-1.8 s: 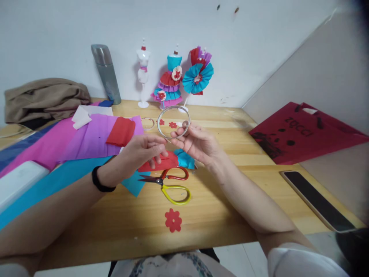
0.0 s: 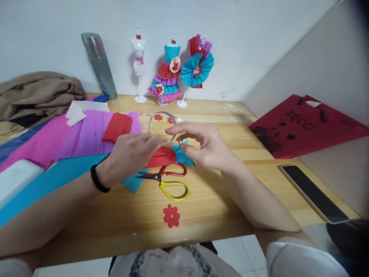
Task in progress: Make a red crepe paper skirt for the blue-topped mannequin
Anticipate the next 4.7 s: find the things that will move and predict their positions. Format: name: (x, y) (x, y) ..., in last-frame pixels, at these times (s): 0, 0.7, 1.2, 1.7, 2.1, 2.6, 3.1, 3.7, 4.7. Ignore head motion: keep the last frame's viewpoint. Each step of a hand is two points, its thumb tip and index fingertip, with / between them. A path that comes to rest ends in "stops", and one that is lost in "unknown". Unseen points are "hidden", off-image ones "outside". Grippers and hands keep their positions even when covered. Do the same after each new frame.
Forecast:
roll of white double-sided tape: (163, 128) (170, 140) (169, 143) (172, 141) (178, 136) (176, 138) (176, 136) (176, 138) (176, 140)
left hand: (156, 144)/(153, 150) (165, 149)/(161, 147) (165, 148)/(164, 148) (167, 153)/(175, 131) (159, 142)/(164, 134) (163, 149)/(170, 150) (165, 142)/(164, 144) (158, 134)/(154, 147) (166, 143)/(158, 153)
right hand: (181, 144)/(167, 136) (183, 133)/(170, 140) (169, 142)/(173, 154) (192, 121)/(186, 145) (207, 112)/(194, 140) (183, 147)/(187, 153) (181, 148)/(187, 153) (179, 149)/(186, 154) (195, 126)/(186, 147)

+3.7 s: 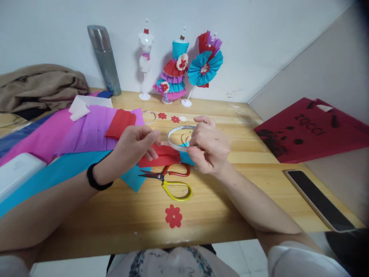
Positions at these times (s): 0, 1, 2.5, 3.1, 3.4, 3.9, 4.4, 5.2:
roll of white double-sided tape: (183, 138) (184, 140) (152, 116) (161, 125) (171, 138) (171, 137) (174, 134) (160, 117)
scissors with red and yellow handles: (165, 178) (165, 178) (167, 187) (216, 122) (201, 129) (196, 125) (207, 118) (191, 148)
left hand: (164, 133)/(159, 146) (174, 142)/(164, 152) (143, 114)/(141, 120) (155, 124)/(147, 132) (163, 133)/(155, 143) (166, 141)/(163, 148) (163, 136)/(154, 141) (158, 131)/(149, 136)
right hand: (187, 149)/(193, 154) (206, 125)/(193, 147) (193, 194)/(170, 186) (197, 131)/(200, 123) (179, 140)/(191, 128) (175, 138)/(185, 128) (192, 125)/(190, 120) (199, 143)/(178, 162)

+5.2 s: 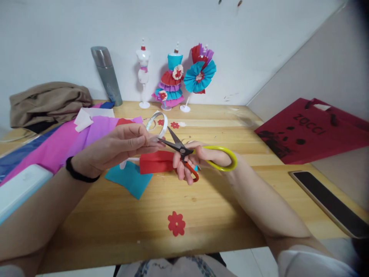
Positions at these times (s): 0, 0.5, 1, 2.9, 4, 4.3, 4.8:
roll of white double-sided tape: (157, 126) (161, 134) (159, 134) (176, 167) (188, 133) stops
scissors with red and yellow handles: (186, 154) (187, 151) (184, 151) (160, 202) stops
left hand: (155, 140)/(147, 145) (154, 153)/(154, 160) (156, 153)/(152, 160) (157, 195)/(163, 177) (158, 159)/(152, 166) (160, 156)/(151, 162) (155, 142)/(154, 148)
right hand: (194, 149)/(177, 168) (196, 136)/(177, 165) (189, 135)/(178, 168) (188, 153)/(181, 162) (174, 146)/(172, 146) (171, 148)/(178, 150) (174, 144)/(184, 150)

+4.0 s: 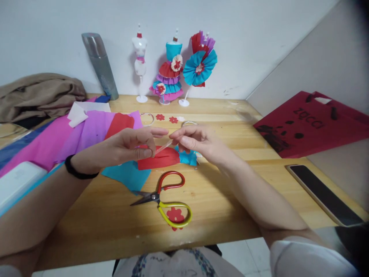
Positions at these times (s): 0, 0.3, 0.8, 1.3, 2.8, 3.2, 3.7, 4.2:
short strip of double-sided tape: (164, 146) (165, 148) (166, 140) hidden (165, 162) (163, 160) (163, 156) (161, 162)
left hand: (156, 155)/(151, 162) (159, 152)/(149, 158) (153, 137)/(153, 144) (156, 139)/(156, 127) (153, 148)/(148, 154) (155, 145)/(151, 151) (155, 143)/(153, 149) (153, 142)/(151, 148)
right hand: (173, 141)/(171, 141) (170, 143)/(177, 145) (173, 139)/(183, 145) (179, 138)/(189, 149) (175, 166)/(179, 172) (173, 162)/(174, 167) (173, 157)/(172, 161) (172, 159)/(178, 163)

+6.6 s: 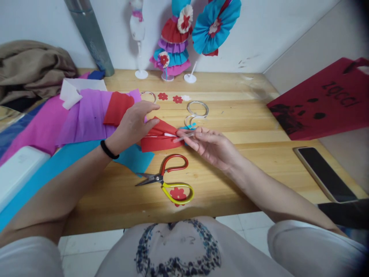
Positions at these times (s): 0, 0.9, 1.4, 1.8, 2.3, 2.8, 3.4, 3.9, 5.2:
red crepe paper skirt: (161, 137) (165, 140) (169, 140) (167, 139) (160, 135) (162, 135) (162, 136) (162, 137) (158, 135)
short strip of double-sided tape: (179, 139) hidden hidden hidden (175, 148) (177, 145) (172, 141) stops
left hand: (157, 118)/(158, 109) (158, 127)/(162, 130) (160, 132)/(160, 139) (161, 131)/(157, 135) (148, 128)/(148, 132) (156, 135)/(151, 137) (156, 134)/(156, 140) (159, 137)/(155, 145) (154, 136)/(153, 127)
right hand: (192, 133)/(195, 137) (179, 160)/(188, 164) (175, 174)/(174, 180) unknown

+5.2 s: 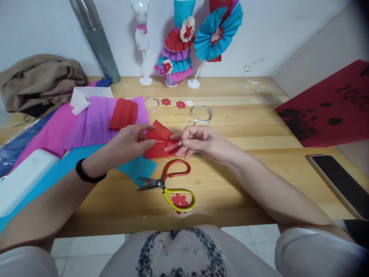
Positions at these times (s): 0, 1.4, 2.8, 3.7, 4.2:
red crepe paper skirt: (160, 141) (161, 140) (166, 147) stops
short strip of double-sided tape: (173, 146) (174, 144) (182, 134) (180, 133) (177, 136)
left hand: (156, 141)/(155, 132) (157, 136)/(149, 139) (164, 142)/(160, 139) (168, 139)/(164, 137) (168, 138)/(165, 136)
right hand: (177, 143)/(186, 144) (180, 140)/(187, 143) (192, 129)/(196, 134) (189, 129)/(195, 134) (186, 131)/(192, 136)

